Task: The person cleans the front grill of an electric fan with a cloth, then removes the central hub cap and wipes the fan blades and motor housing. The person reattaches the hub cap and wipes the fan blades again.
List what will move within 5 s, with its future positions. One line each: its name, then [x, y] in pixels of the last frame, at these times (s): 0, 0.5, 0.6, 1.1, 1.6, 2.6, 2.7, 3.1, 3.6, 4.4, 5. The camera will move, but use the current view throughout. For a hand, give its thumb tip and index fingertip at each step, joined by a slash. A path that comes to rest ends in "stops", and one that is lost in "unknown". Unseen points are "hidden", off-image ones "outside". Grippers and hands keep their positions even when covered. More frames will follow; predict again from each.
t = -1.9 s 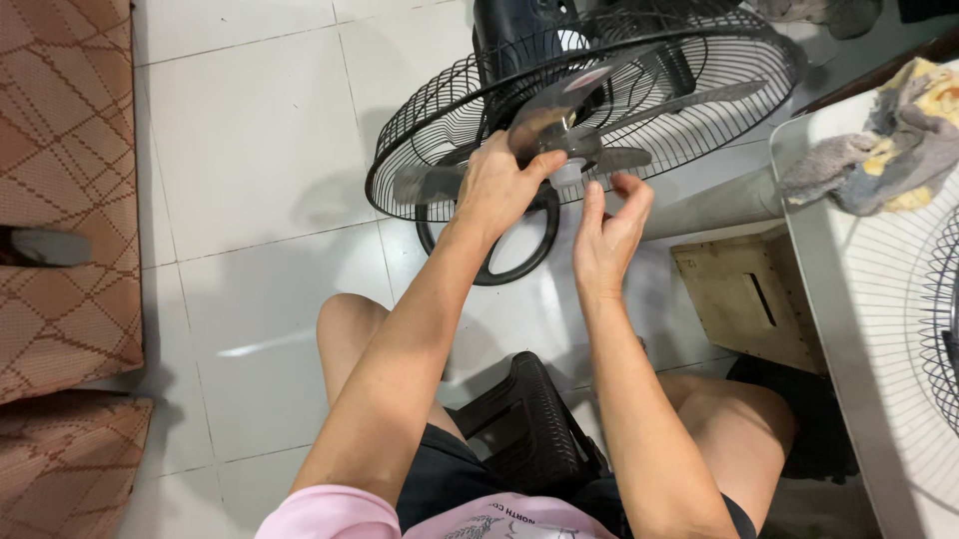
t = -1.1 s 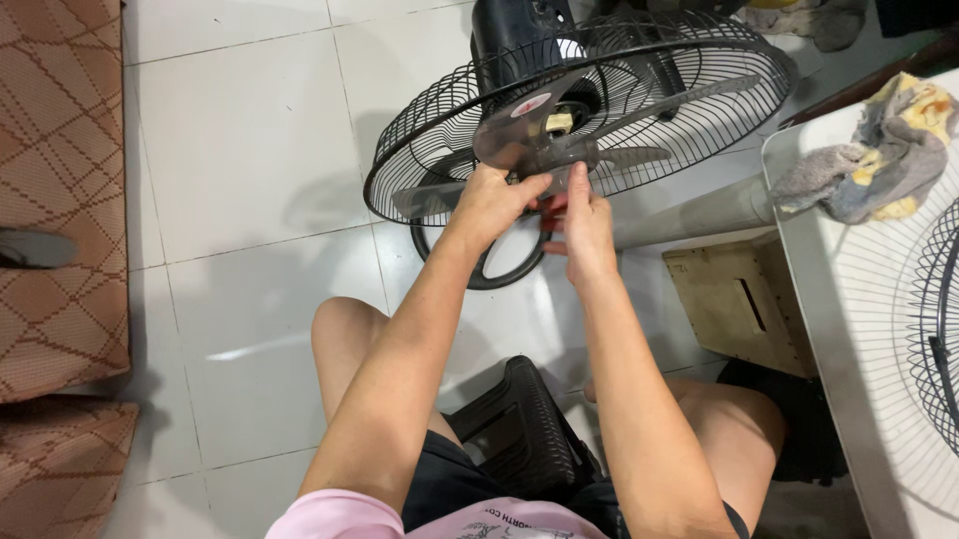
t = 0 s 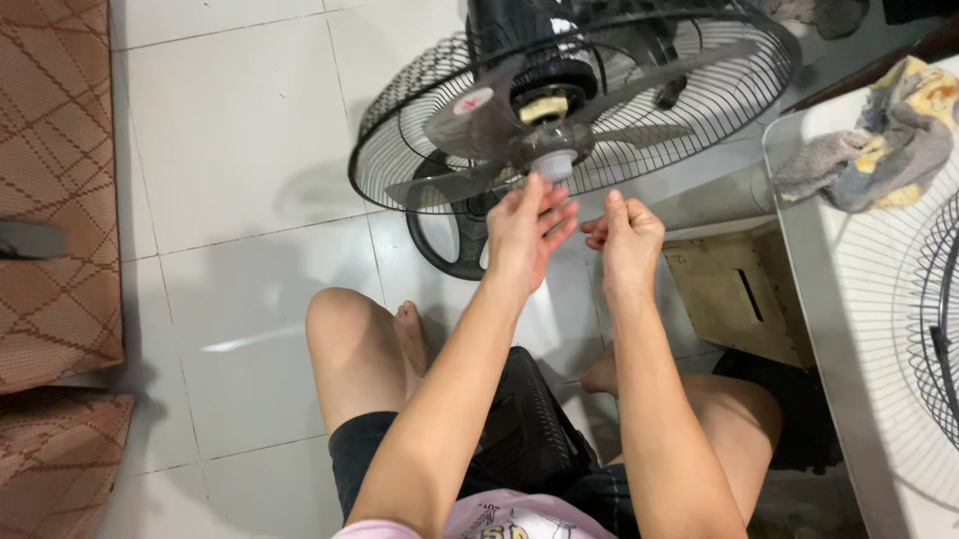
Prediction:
black electric fan: [566, 108] [564, 104] [560, 97] [549, 79] [556, 80] [558, 79] [562, 77] [558, 76] [554, 76] [568, 106] [567, 135]
translucent white hub cap: [554, 165] [554, 158] [549, 154] [526, 133] [536, 133] [537, 141] [540, 141] [536, 135] [530, 136] [550, 167] [576, 187]
left hand: [533, 180]/[547, 191] [542, 154]/[572, 167] [543, 152]/[564, 169] [526, 155]/[544, 157] [522, 127]/[553, 159] [547, 121]/[553, 152] [550, 119]/[555, 153] [559, 135]/[524, 155] [549, 130]/[551, 168] [522, 116]/[467, 101] [551, 159]/[496, 153]
right hand: [614, 191]/[607, 221] [599, 162]/[625, 136] [585, 148]/[615, 118] [557, 115]/[578, 128] [569, 120]/[574, 133] [568, 124]/[583, 150] [563, 125]/[582, 149] [565, 122]/[583, 149] [565, 125]/[582, 151] [558, 178]/[573, 187] [569, 179]/[579, 198]

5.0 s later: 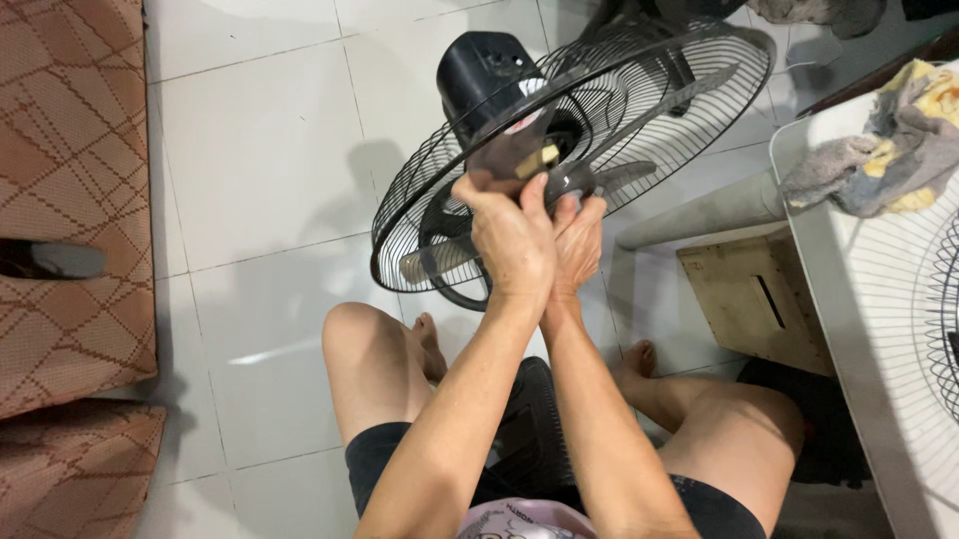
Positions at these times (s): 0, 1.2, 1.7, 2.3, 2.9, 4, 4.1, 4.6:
left hand: [541, 174]/[489, 171] [558, 169]/[540, 169] [561, 169]/[537, 155] [555, 168]/[542, 153] [549, 167]/[538, 157] [537, 240]/[548, 248] [538, 236]/[551, 244] [526, 201]/[549, 225]
right hand: [563, 192]/[575, 209] [567, 197]/[583, 191] [560, 202]/[578, 199] [556, 219]/[586, 193] [549, 228]/[590, 198] [590, 213]/[598, 222] [568, 231]/[604, 213] [610, 204]/[593, 228]

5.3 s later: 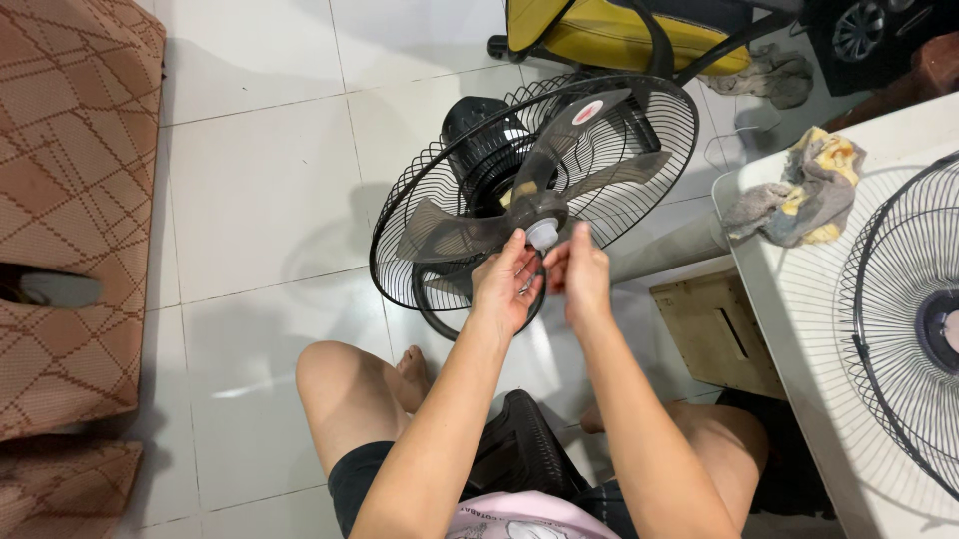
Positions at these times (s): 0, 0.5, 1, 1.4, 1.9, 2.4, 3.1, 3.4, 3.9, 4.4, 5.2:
left hand: [518, 232]/[520, 247] [497, 219]/[514, 244] [500, 219]/[509, 245] [499, 219]/[513, 244] [508, 216]/[517, 239] [516, 225]/[519, 243] stops
right hand: [571, 226]/[555, 254] [536, 246]/[559, 238] [539, 245]/[568, 233] [531, 250]/[563, 229] [541, 226]/[548, 246] [556, 226]/[546, 258] [533, 248]/[561, 230] [544, 236]/[558, 244] [539, 255]/[565, 231] [562, 240]/[563, 253] [544, 257]/[570, 241]

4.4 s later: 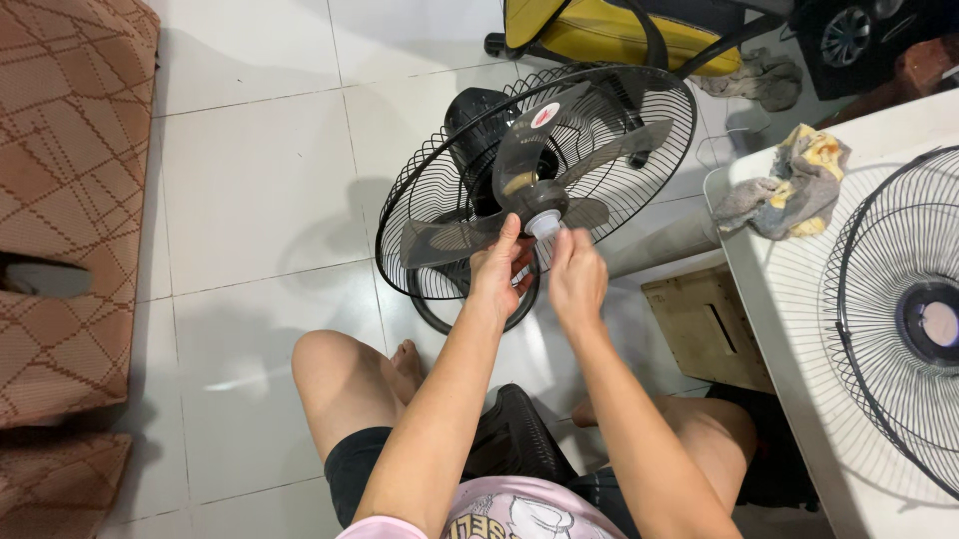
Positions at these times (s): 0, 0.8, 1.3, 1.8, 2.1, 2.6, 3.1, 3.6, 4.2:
right hand: [559, 231]/[560, 244] [542, 246]/[568, 231] [562, 221]/[543, 258] [536, 237]/[562, 228] [566, 229]/[559, 248] [557, 225]/[556, 245] [537, 248]/[563, 223] [569, 232]/[549, 257] [538, 244]/[562, 221]

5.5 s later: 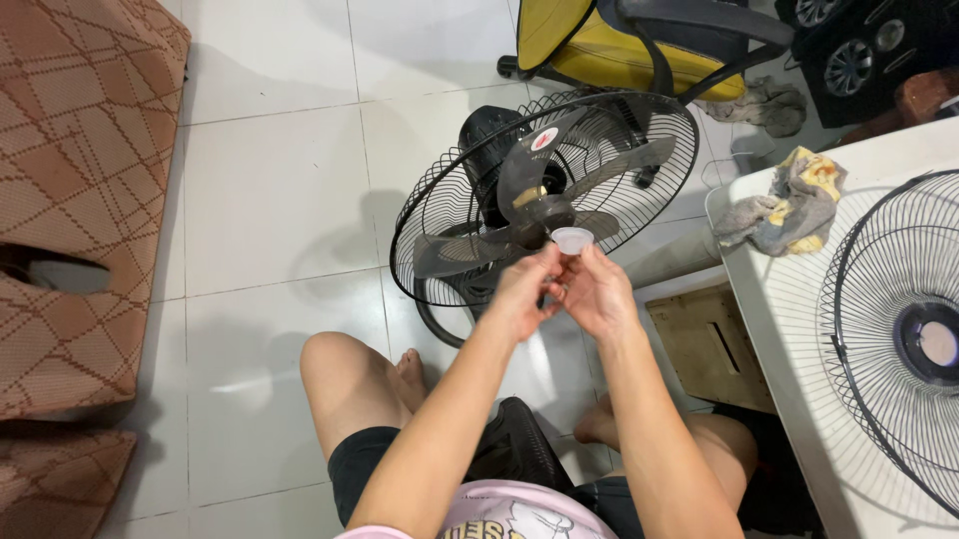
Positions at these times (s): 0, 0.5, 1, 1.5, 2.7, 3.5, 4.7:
translucent white hub cap: [571, 240] [578, 258] [602, 304] [580, 304] [598, 328] hidden hidden
gray and yellow cloth: [787, 207] [787, 207] [761, 213] [708, 291] [675, 371] [688, 375] [694, 375]
left hand: [552, 244]/[554, 263] [564, 259]/[577, 247] [583, 308]/[608, 281] [566, 297]/[584, 290] [585, 287]/[612, 312] [640, 309]/[653, 328] [620, 301]/[650, 319]
right hand: [590, 247]/[571, 245] [640, 254]/[650, 239] [788, 226]/[788, 223] [796, 256]/[763, 242] [623, 401]/[650, 345] [643, 350]/[644, 325] [659, 345]/[662, 312]

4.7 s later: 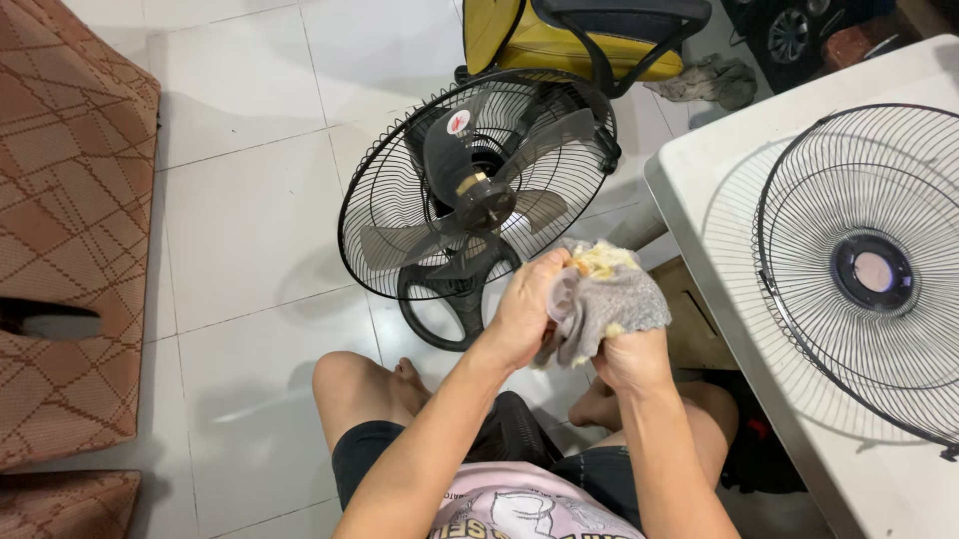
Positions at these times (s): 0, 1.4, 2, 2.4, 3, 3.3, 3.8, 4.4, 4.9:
translucent white hub cap: hidden [538, 279] [559, 303] [581, 308] [588, 285] [619, 283] [659, 273] [608, 276] hidden
gray and yellow cloth: [602, 299] [610, 303] [614, 311] [626, 308] [628, 306] [628, 312] [636, 304] [594, 311] [615, 303]
left hand: [554, 257]/[583, 270] [528, 241]/[546, 264] [555, 256]/[586, 250] [575, 266]/[602, 246] [582, 269]/[587, 280] [588, 299]/[582, 255] [541, 275]/[541, 280] [568, 275]/[570, 244] [580, 281]/[580, 284]
right hand: [589, 290]/[591, 261] [625, 273]/[602, 254] [587, 302]/[595, 275] [613, 284]/[612, 266] [627, 283]/[627, 266] [657, 266]/[644, 263] [698, 262]/[691, 254] [643, 264]/[634, 260] [634, 279]/[635, 267]

